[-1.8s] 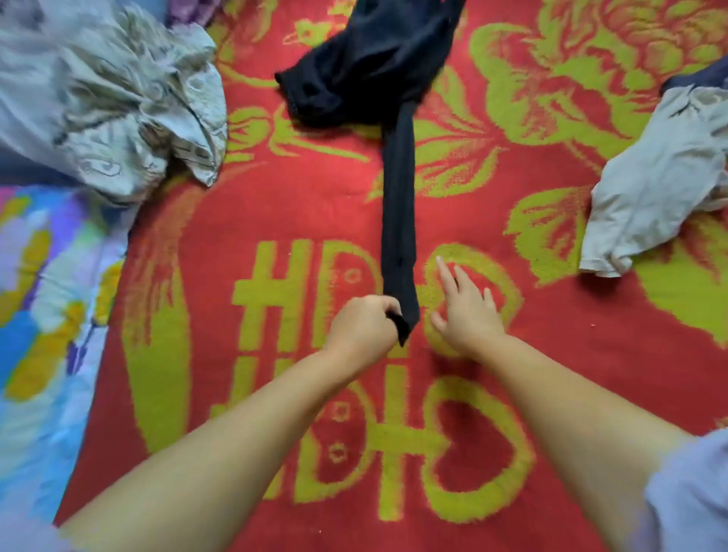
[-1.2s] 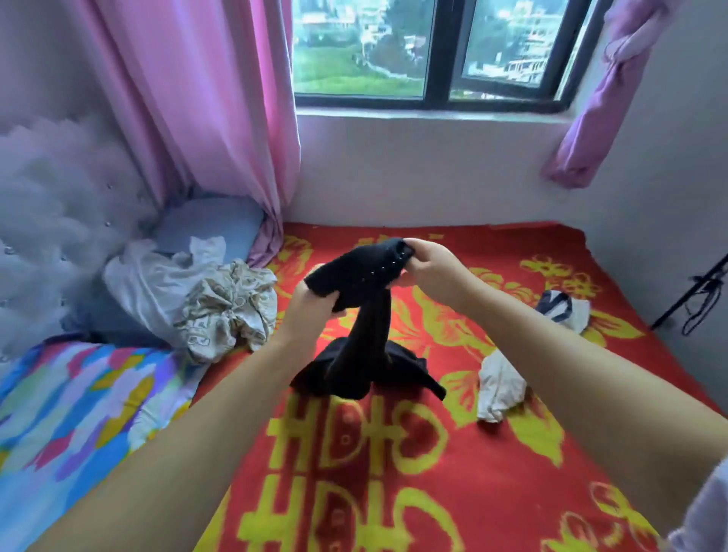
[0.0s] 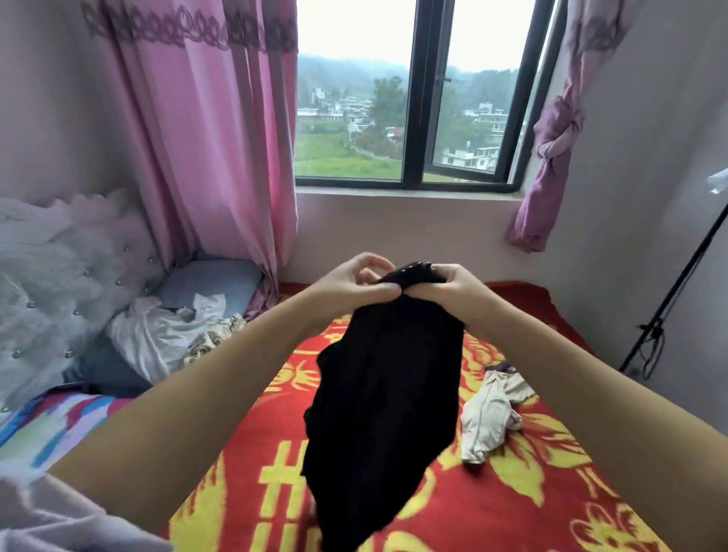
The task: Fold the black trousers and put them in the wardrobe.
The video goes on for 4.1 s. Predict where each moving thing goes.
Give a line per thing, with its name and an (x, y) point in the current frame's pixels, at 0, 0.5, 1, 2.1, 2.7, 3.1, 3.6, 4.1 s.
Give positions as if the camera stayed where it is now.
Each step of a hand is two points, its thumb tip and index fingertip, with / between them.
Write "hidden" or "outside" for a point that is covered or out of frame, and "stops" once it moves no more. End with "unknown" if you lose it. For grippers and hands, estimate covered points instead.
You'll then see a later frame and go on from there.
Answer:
black garment (trousers): (384, 398) (422, 376) (390, 343) (386, 383) (376, 434) (414, 333) (346, 504) (350, 512)
left hand: (401, 292)/(399, 278) (372, 265)/(385, 279) (348, 310)/(340, 309) (389, 288)/(408, 277) (392, 325)/(390, 318) (370, 258)/(371, 258) outside outside
right hand: (403, 293)/(395, 287) (460, 267)/(455, 262) (441, 258)/(437, 262) (402, 302)/(389, 288) (425, 382)/(419, 380) (435, 284)/(444, 269) outside (451, 503)/(441, 502)

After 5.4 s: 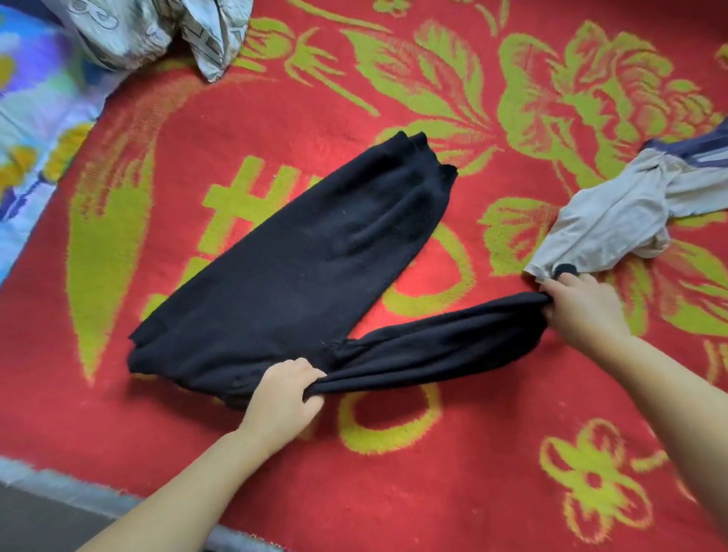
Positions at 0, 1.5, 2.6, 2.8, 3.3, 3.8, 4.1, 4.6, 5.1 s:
black garment (trousers): (318, 285) (312, 284) (354, 273) (357, 265) (340, 313) (350, 281) (351, 275) (359, 271) (359, 252)
left hand: (317, 396)/(323, 386) (206, 337)/(211, 327) (280, 406)/(326, 324) (285, 341)/(331, 299) (275, 310)/(287, 318) (305, 227)/(300, 223) (288, 216)/(288, 234) (326, 337)/(351, 269) (311, 288)/(347, 249)
right hand: (550, 306)/(550, 294) (297, 432)/(269, 410) (341, 401)/(338, 323) (366, 362)/(345, 296) (385, 330)/(369, 326) (412, 254)/(439, 258) (429, 244)/(448, 247) (350, 341)/(372, 265) (377, 298)/(360, 248)

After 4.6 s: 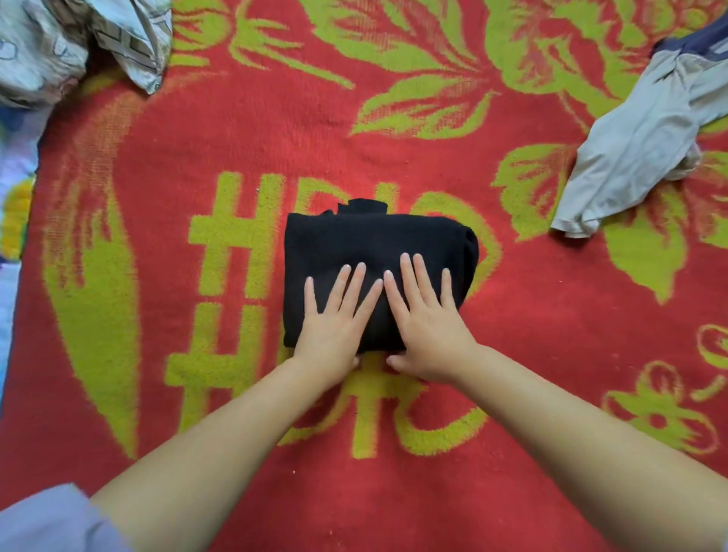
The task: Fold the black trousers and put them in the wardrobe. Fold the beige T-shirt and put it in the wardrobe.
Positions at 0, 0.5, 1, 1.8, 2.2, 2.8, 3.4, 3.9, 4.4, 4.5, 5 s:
black garment (trousers): (378, 273) (373, 253) (203, 197) hidden hidden outside outside outside outside stops
left hand: (361, 350)/(372, 277) (332, 305)/(361, 255) (104, 309)/(127, 149) unknown
right hand: (389, 352)/(393, 268) (405, 300)/(375, 251) (311, 254)/(169, 137) unknown

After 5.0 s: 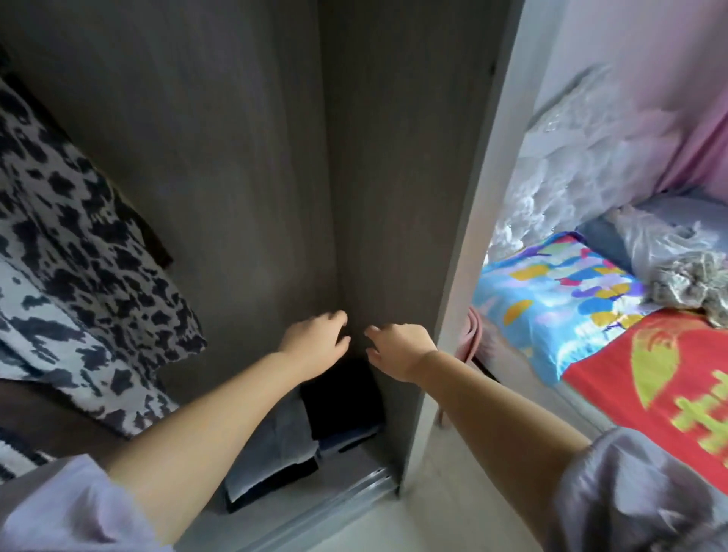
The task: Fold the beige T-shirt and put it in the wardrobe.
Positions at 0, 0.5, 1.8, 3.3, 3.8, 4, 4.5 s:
left hand: (351, 331)/(344, 320) (683, 518)/(656, 487) outside outside outside outside outside
right hand: (366, 343)/(369, 328) outside outside outside outside outside outside

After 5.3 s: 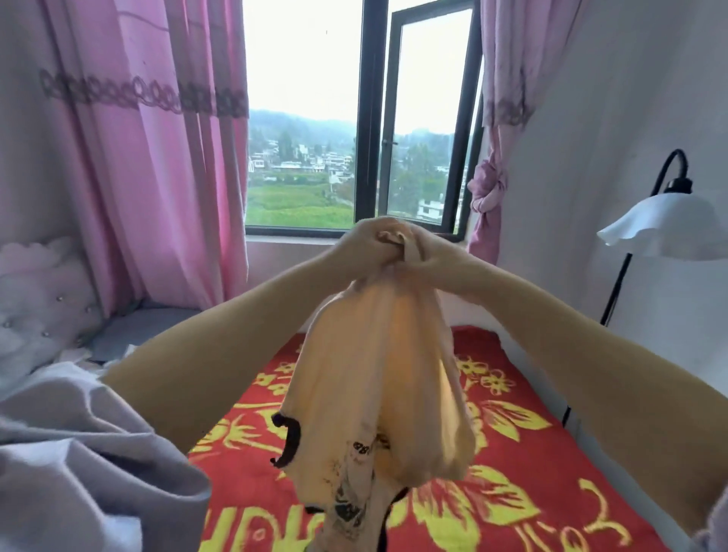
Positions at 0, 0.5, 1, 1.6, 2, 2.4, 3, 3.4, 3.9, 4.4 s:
beige sleeveless T-shirt with navy trim: (375, 393) (403, 383) (391, 366) (426, 432) (362, 406) (355, 387) (417, 373) (427, 401) (404, 404) (373, 410)
left hand: (393, 253)/(408, 244) (328, 306)/(337, 316) (394, 312)/(390, 312) (403, 269)/(399, 289) (394, 247)/(394, 239) (375, 263)/(384, 249) (358, 217)/(359, 229) (319, 246)/(316, 261) (314, 270)/(317, 281) (387, 282)/(408, 283)
right hand: (389, 273)/(382, 240) (491, 226)/(491, 233) (440, 256)/(430, 267) (455, 319)/(460, 286) (390, 296)/(395, 293) (414, 317)/(414, 325) (486, 349)/(490, 352) (513, 267)/(504, 281) (485, 270)/(477, 278) (386, 287)/(386, 284)

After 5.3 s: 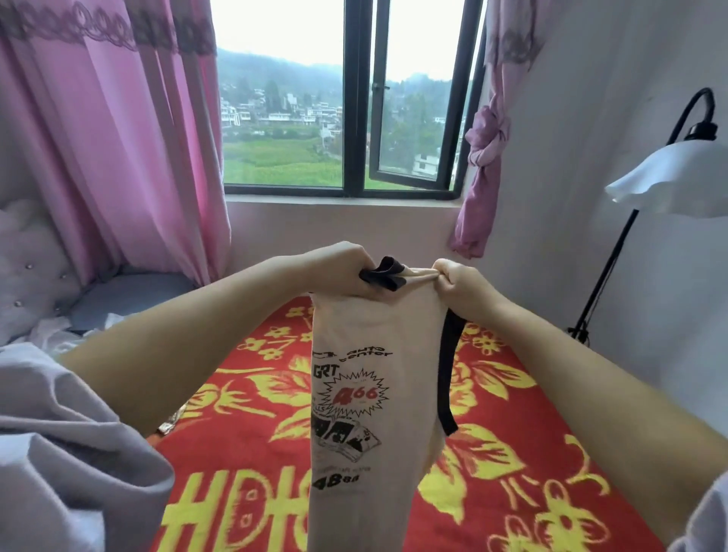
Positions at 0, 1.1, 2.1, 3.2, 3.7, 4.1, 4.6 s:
beige sleeveless T-shirt with navy trim: (373, 404) (350, 485) (352, 510) (350, 526) (350, 519) (351, 524) (349, 546)
left hand: (390, 294)/(359, 292) outside outside/(328, 541) (305, 547)/outside outside/(318, 543) outside (301, 523)/(304, 531)
right hand: (440, 276)/(436, 287) outside outside/(376, 531) (376, 529)/(391, 524) outside/(368, 537) outside (377, 501)/(384, 498)

